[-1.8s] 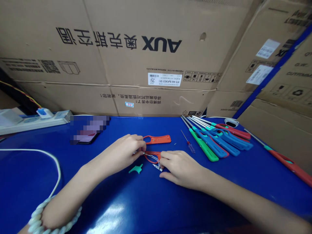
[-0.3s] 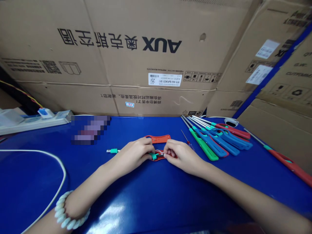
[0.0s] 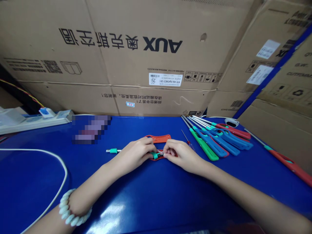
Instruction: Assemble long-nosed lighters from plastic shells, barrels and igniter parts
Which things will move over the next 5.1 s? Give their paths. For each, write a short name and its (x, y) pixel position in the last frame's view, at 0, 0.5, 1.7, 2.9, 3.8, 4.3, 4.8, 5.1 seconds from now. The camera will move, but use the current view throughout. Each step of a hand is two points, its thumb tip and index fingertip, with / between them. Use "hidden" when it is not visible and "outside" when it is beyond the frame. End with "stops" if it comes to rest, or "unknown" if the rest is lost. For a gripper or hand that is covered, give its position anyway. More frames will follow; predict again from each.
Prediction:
green barrel collar: (113, 151) (113, 151) (110, 159) (111, 160) stops
left hand: (152, 154)/(156, 155) (154, 155)/(156, 156) (154, 152)/(157, 155) (151, 151)/(159, 154) (150, 153)/(155, 158) (153, 156)/(155, 159) (155, 156)/(154, 160) (154, 157)/(152, 161)

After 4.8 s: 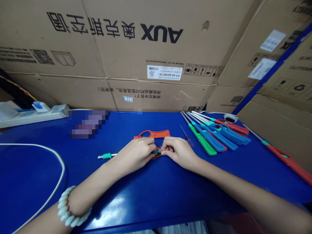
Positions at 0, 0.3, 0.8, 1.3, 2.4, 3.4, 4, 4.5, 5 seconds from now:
red cover shell half: (156, 134) (156, 134) (156, 134) (156, 134) (156, 134) (157, 131) (161, 134) (162, 147) (162, 149)
left hand: (153, 151)/(152, 154) (152, 151)/(150, 156) (146, 144)/(150, 147) (144, 147)/(144, 152) (146, 145)/(147, 149) (140, 129)/(143, 132) (145, 134)/(145, 132) (143, 146)/(144, 148) (142, 147)/(145, 149)
right hand: (163, 152)/(164, 154) (162, 154)/(165, 156) (165, 148)/(161, 151) (162, 152)/(156, 151) (162, 150)/(159, 149) (169, 135)/(165, 129) (170, 139)/(168, 131) (170, 152)/(169, 145) (172, 155)/(171, 147)

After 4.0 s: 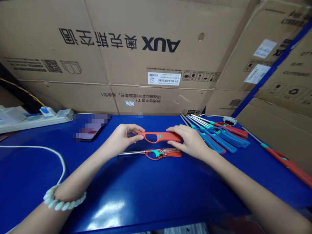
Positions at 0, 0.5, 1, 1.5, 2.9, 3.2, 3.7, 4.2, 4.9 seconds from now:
red cover shell half: (160, 136) (162, 149) (162, 151) (162, 151) (162, 153) (162, 152) (163, 156) (161, 150) (160, 152)
left hand: (145, 137)/(146, 135) (144, 149)/(145, 150) (143, 150)/(145, 152) (142, 150)/(145, 153) (141, 151)/(144, 154) (141, 150)/(143, 155) (140, 149)/(144, 154) (141, 150)/(141, 151) (151, 149)/(150, 154)
right hand: (169, 141)/(167, 134) (170, 155)/(169, 148) (171, 157)/(170, 150) (171, 159)/(170, 150) (172, 162)/(170, 152) (170, 161)/(170, 153) (169, 164)/(171, 156) (167, 154)/(169, 154) (163, 158)/(164, 155)

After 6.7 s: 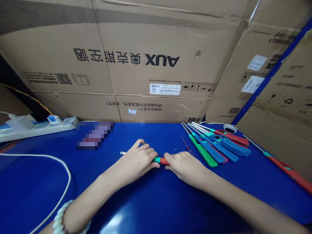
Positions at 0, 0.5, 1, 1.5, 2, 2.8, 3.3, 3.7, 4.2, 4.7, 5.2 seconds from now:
red lighter body with metal barrel: (164, 161) (163, 164) (164, 162) (161, 152) (157, 152) (155, 156) (154, 158) (155, 151) (154, 152) (155, 153) (156, 159)
red cover shell half: (165, 162) (164, 166) (165, 163) (165, 154) (162, 154) (157, 158) hidden hidden hidden hidden hidden
green plastic trigger: hidden hidden hidden hidden hidden hidden (149, 156) (150, 149) (150, 152) (150, 151) (151, 158)
green barrel collar: (157, 160) (158, 164) (160, 162) (151, 152) hidden hidden hidden hidden hidden hidden hidden
left hand: (161, 164)/(154, 163) (159, 163)/(150, 170) (157, 160)/(153, 164) (154, 154)/(152, 154) (152, 149)/(146, 153) (146, 157)/(146, 155) (146, 160)/(150, 155) (149, 153)/(151, 147) (149, 145)/(150, 150) (149, 145)/(149, 153) (149, 152)/(148, 157)
right hand: (168, 166)/(169, 163) (172, 162)/(169, 166) (166, 167)/(168, 164) (170, 160)/(174, 158) (168, 160)/(172, 158) (169, 158)/(169, 157) (168, 169)/(167, 160) (167, 158)/(167, 154) (167, 158)/(167, 155) (167, 158)/(164, 154) (167, 164)/(164, 158)

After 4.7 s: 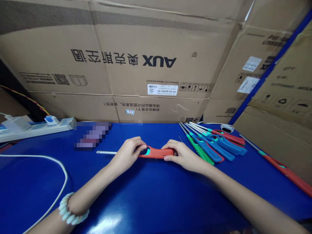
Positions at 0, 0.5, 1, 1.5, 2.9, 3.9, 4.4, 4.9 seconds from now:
red lighter body with metal barrel: (152, 153) (153, 159) (159, 163) stops
green plastic trigger: (148, 151) (149, 158) hidden hidden hidden hidden hidden hidden
tiny screw: (173, 149) (173, 149) (173, 149) hidden (165, 156) hidden hidden hidden
left hand: (147, 145)/(146, 153) (146, 152)/(146, 157) (159, 164)/(159, 164) (157, 165)/(156, 167) (157, 164)/(154, 163) stops
right hand: (165, 158)/(162, 154) (164, 164)/(161, 158) (175, 145)/(171, 146) (175, 147)/(173, 151) (166, 157)/(166, 159) stops

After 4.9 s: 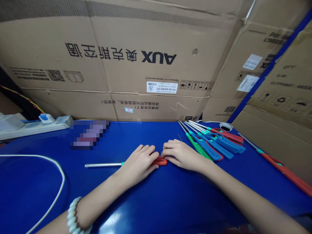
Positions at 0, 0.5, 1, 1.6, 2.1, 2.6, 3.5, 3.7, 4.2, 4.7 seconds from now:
small red screwdriver: hidden hidden hidden (181, 139) (182, 132) (176, 141) (174, 142) (173, 141) (173, 141) (174, 142)
left hand: (157, 163)/(155, 162) (156, 163)/(154, 162) (156, 163)/(154, 162) (157, 164)/(163, 159) (158, 165)/(164, 158) (158, 165)/(164, 158) (160, 165)/(165, 160) (160, 167)/(165, 161) (161, 168)/(164, 163) (160, 169)/(162, 162)
right hand: (165, 156)/(164, 159) (166, 156)/(165, 159) (173, 147)/(172, 148) (184, 141)/(180, 138) (182, 128)/(182, 131) (174, 136)/(175, 139) (168, 144)/(165, 137) (171, 142)/(165, 137) (171, 143)/(163, 131) (170, 144)/(163, 137)

